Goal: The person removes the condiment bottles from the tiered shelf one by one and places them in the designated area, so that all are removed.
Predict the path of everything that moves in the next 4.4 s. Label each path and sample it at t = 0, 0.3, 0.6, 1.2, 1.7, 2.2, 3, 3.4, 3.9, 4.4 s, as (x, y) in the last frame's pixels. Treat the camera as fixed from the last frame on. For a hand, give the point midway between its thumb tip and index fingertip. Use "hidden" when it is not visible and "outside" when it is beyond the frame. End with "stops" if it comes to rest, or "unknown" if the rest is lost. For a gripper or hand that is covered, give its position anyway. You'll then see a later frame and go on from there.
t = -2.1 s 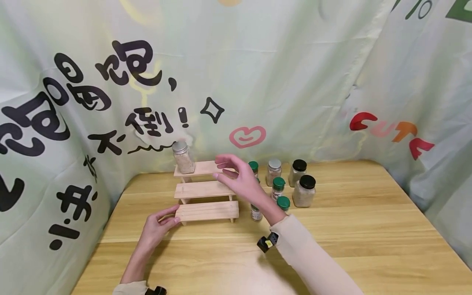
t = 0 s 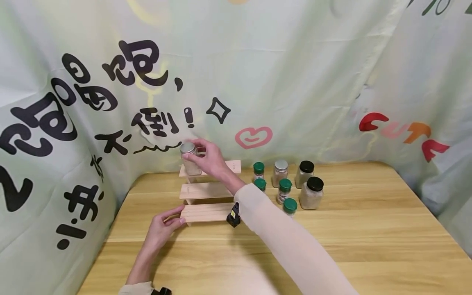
clear glass jar with silver lid: (191, 159) (192, 160) (198, 164) (221, 180) (244, 189) (273, 198) (313, 203) (323, 206) (319, 214) (316, 216)
right hand: (189, 149) (190, 150) (195, 154) (220, 170) (246, 182) (277, 190) (321, 197) (333, 201) (326, 208) (324, 210)

